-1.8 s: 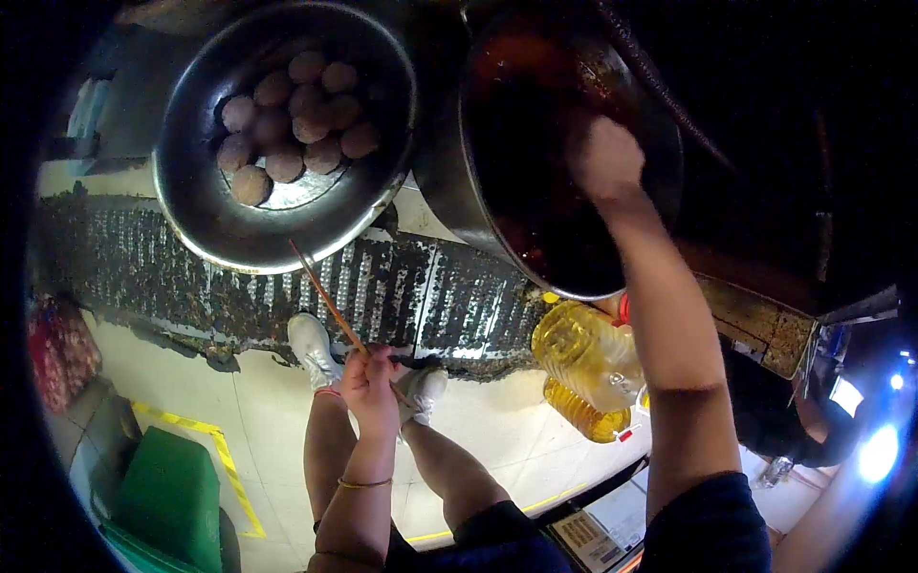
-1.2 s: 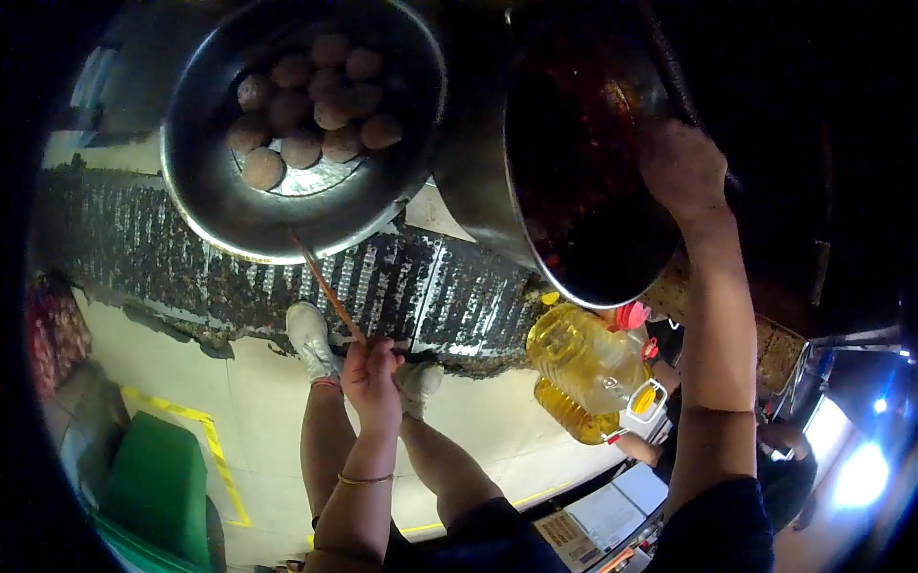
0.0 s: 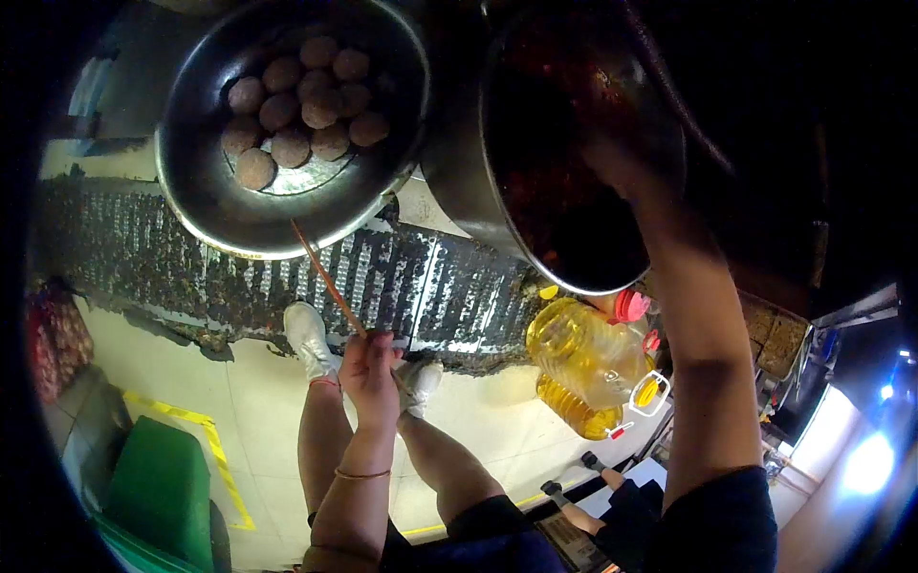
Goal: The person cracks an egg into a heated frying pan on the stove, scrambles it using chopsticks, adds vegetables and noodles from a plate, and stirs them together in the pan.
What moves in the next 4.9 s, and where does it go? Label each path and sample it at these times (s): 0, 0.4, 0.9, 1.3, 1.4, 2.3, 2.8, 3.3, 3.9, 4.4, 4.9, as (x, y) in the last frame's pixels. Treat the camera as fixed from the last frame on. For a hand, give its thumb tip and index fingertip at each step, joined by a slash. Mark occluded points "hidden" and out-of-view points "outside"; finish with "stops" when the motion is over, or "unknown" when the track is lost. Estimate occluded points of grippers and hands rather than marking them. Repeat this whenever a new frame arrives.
wooden chopstick: (340, 298) (359, 308) (364, 308) (365, 316) (360, 315) (237, 305) (231, 262) (246, 238) (251, 246) (239, 260) (223, 258)
wooden chopstick: hidden (593, 151) (598, 176) (639, 200) (640, 219) (643, 289) (361, 248) (368, 254) (391, 226) (265, 203) (339, 85)
brown egg: hidden hidden hidden hidden hidden (286, 332) (272, 298) (284, 274) (288, 281) (284, 295) (264, 295)
small braised meat chunk: hidden (540, 88) (557, 95) (607, 103) (604, 119) (542, 131) (291, 180) (307, 180) (276, 163) stops
left hand: (383, 339)/(385, 340) (394, 349)/(398, 349) (399, 351)/(405, 352) (398, 358)/(407, 360) (396, 361)/(404, 365) (259, 310)/(267, 293) (253, 281)/(264, 277) (262, 256)/(280, 251) (272, 261)/(284, 254) (259, 277)/(271, 268) (241, 274)/(254, 261)
right hand: (579, 131)/(576, 117) (603, 180)/(598, 182) (605, 208)/(600, 209) (645, 246)/(638, 247) (646, 266)/(637, 267) (645, 389)/(618, 400) (386, 291)/(378, 299) (398, 302)/(391, 310) (442, 316)/(426, 296) (298, 203)/(304, 199) (350, 85)/(363, 88)

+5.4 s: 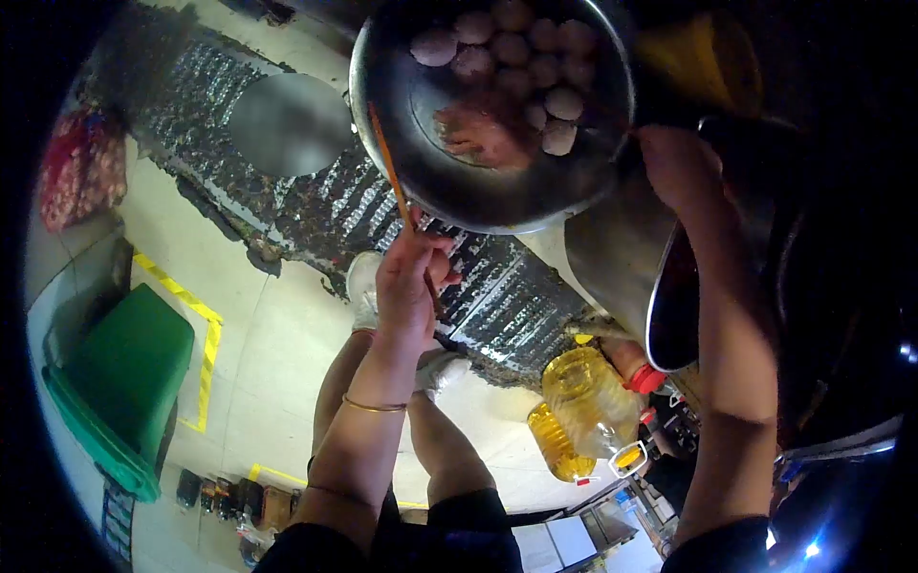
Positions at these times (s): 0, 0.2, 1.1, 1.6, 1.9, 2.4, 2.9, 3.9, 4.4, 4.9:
wooden chopstick: (404, 212) (406, 221) (452, 251) (452, 252) (452, 249) (454, 256) (456, 255) (440, 251) (422, 252) (420, 245)
wooden chopstick: (625, 132) hidden hidden hidden hidden hidden hidden (699, 286) hidden hidden
brown egg: (438, 268) (441, 273) (478, 293) (479, 293) (480, 294) (479, 296) (481, 297) (470, 293) (458, 293) (454, 288)
left hand: (423, 238)/(435, 223) (423, 244)/(439, 241) (462, 268)/(477, 266) (464, 269)/(477, 265) (464, 269)/(476, 266) (463, 274)/(477, 270) (464, 274)/(478, 271) (454, 269)/(467, 265) (439, 269)/(455, 266) (434, 264)/(451, 263)
right hand: (651, 145)/(639, 139) (602, 191)/(593, 185) (700, 348)/(696, 340) (675, 319)/(672, 319) (675, 296)/(680, 300) (678, 298)/(680, 307) (678, 295)/(674, 300) (702, 313)/(695, 316) (728, 305)/(731, 303) (678, 232)/(681, 230)

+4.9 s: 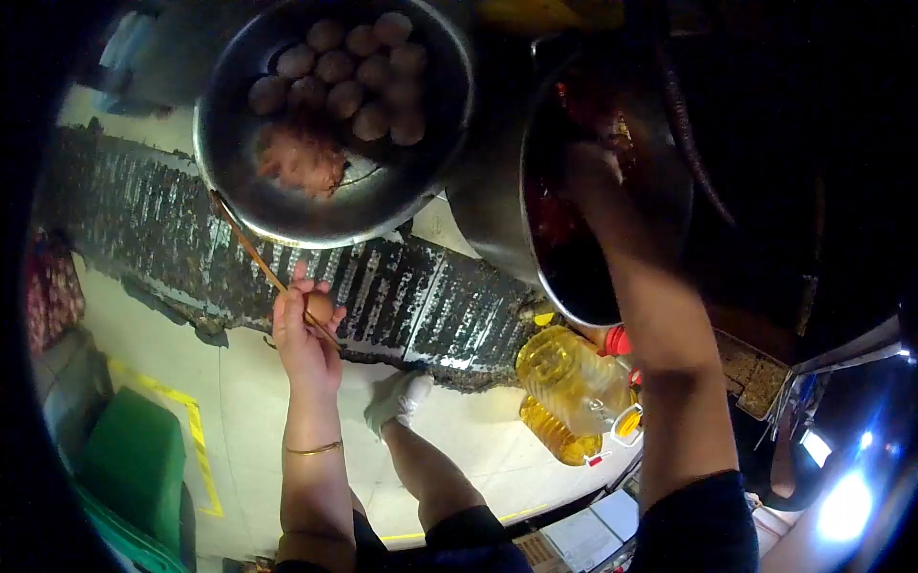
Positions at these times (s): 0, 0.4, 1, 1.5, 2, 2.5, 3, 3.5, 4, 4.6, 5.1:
wooden chopstick: (273, 276) (287, 279) (288, 280) (273, 283) (273, 290) (266, 268) (246, 246) (252, 235) (262, 250) (284, 266) (276, 275)
wooden chopstick: hidden hidden hidden (579, 156) (595, 174) (674, 298) (523, 252) (376, 216) (638, 223) hidden hidden
brown egg: (317, 307) (328, 304) (329, 308) (315, 308) (315, 315) (311, 298) (287, 285) (286, 285) (304, 287) (323, 294) (316, 299)
ragged braised meat chunk: hidden hidden hidden (573, 104) (586, 121) (642, 235) (550, 183) (337, 176) stops
left hand: (291, 290)/(306, 284) (301, 286)/(317, 279) (301, 289)/(316, 285) (287, 293)/(303, 285) (288, 297)/(301, 289) (281, 279)/(300, 265) (262, 266)/(285, 260) (266, 264)/(281, 256) (274, 268)/(293, 260) (292, 276)/(304, 258) (283, 284)/(303, 275)
right hand: (567, 173)/(573, 169) (582, 188)/(584, 185) (587, 143)/(593, 143) (572, 171)/(568, 166) (598, 206)/(589, 211) (670, 321)/(664, 330) (591, 304)/(572, 308) (415, 236)/(417, 236) (668, 283)/(668, 268) (537, 205)/(541, 205) (563, 218)/(567, 210)

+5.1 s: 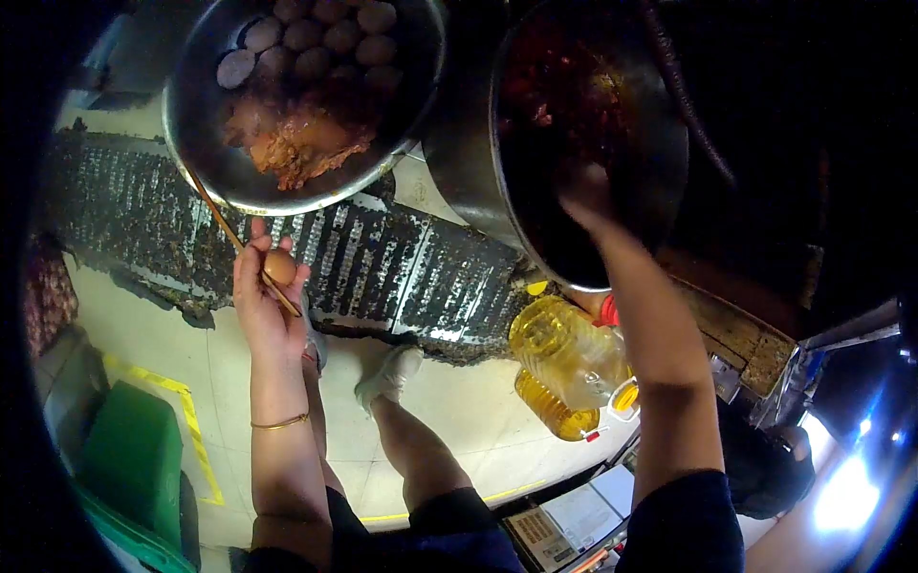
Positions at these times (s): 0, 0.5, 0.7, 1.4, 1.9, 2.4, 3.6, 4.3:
wooden chopstick: (237, 244) (235, 239) (232, 238) (218, 239) (191, 226) (185, 221) (174, 233) (181, 223)
wooden chopstick: hidden (580, 162) (623, 183) (697, 277) (356, 106) hidden (240, 67) (286, 57)
brown egg: (278, 266) (278, 262) (276, 261) (255, 257) (225, 259) (212, 257) (201, 268) (209, 261)
large braised meat slab: hidden (563, 106) (590, 130) (675, 202) (366, 64) (263, 74) (280, 71) (306, 83)
left hand: (245, 252)/(265, 241) (245, 248)/(264, 237) (242, 248)/(258, 237) (225, 239)/(240, 231) (202, 241)/(217, 230) (198, 241)/(212, 231) (186, 246)/(197, 245) (195, 242)/(206, 241)
right hand: (548, 176)/(553, 167) (584, 186)/(584, 187) (622, 211)/(621, 217) (685, 299)/(675, 323) (369, 131)/(382, 156) (161, 51)/(178, 45) (259, 31)/(277, 32) (306, 35)/(322, 34)

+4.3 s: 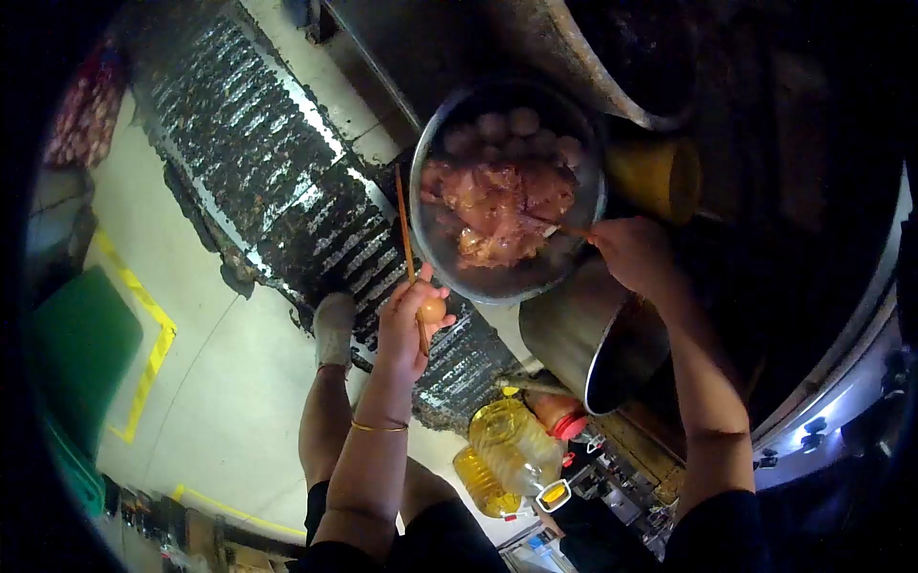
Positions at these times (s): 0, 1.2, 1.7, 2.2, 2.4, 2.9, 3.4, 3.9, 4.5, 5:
wooden chopstick: (409, 258) (408, 257) (405, 259) (417, 257) (421, 255) (409, 253) (390, 269) (411, 267) (463, 246) (459, 318)
wooden chopstick: (568, 231) (551, 229) (513, 243) (539, 296) (586, 295) (599, 4) (546, 24) (579, 17) (629, 12) (528, 313)
brown egg: (430, 309) (432, 307) (428, 306) (435, 307) (441, 307) (434, 306) (419, 322) (436, 324) (490, 290) hidden
large braised meat slab: (505, 198) (502, 199) (476, 212) (480, 221) (510, 207) stops
steel bowl of meatballs: (508, 189) (508, 189) (508, 189) (508, 189) (508, 189) (508, 189) (508, 189) (508, 189) (535, 179) (532, 204)
left hand: (422, 286)/(432, 291) (417, 285)/(431, 279) (418, 285)/(429, 284) (433, 287)/(439, 274) (438, 288)/(444, 282) (419, 281)/(433, 283) (406, 303)/(420, 295) (424, 305)/(437, 305) (474, 271)/(484, 271) (481, 344)/(487, 333)
right hand: (596, 243)/(595, 242) (555, 229)/(548, 226) (530, 265)/(516, 269) (557, 322)/(537, 319) (577, 316)/(568, 323) (583, 41)/(589, 46) (562, 53)/(588, 50) (563, 34)/(586, 30) (601, 26)/(601, 22) (515, 345)/(518, 325)

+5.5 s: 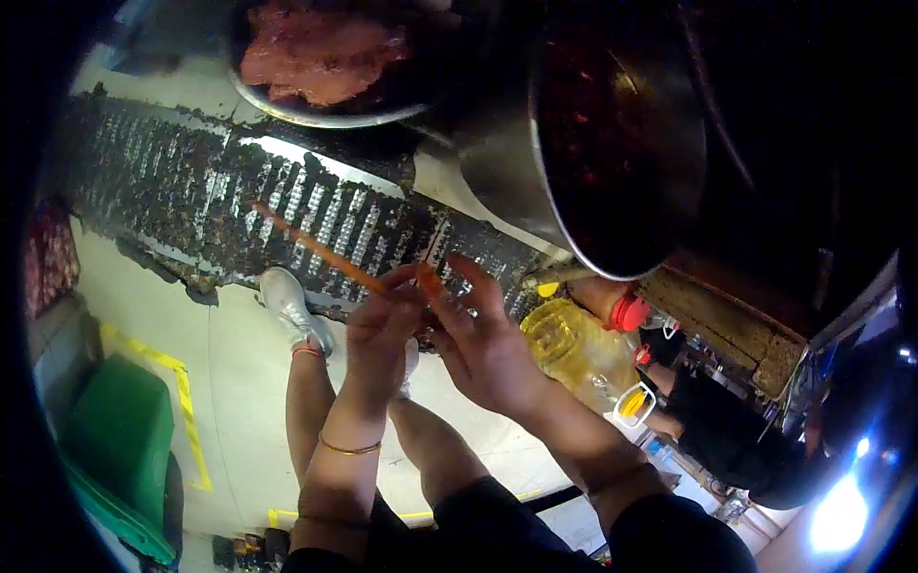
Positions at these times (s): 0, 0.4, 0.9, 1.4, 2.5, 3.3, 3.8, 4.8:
wooden chopstick: (359, 276) (457, 381) (642, 198) hidden (721, 289) (752, 402) outside hidden
wooden chopstick: (432, 288) (465, 384) (646, 195) hidden (726, 285) (753, 399) outside hidden
brown egg: hidden hidden hidden (456, 364) (457, 439) (634, 546) outside outside
left hand: (410, 308)/(420, 302) (486, 404)/(501, 390) (478, 387)/(476, 377) (457, 345)/(458, 340) (457, 419)/(459, 424) (654, 521)/(649, 517) outside outside
right hand: (450, 334)/(434, 275) (526, 443)/(531, 403) (658, 200)/(653, 183) (608, 117)/(615, 114) (724, 288)/(722, 277) (728, 439)/(733, 428) outside outside

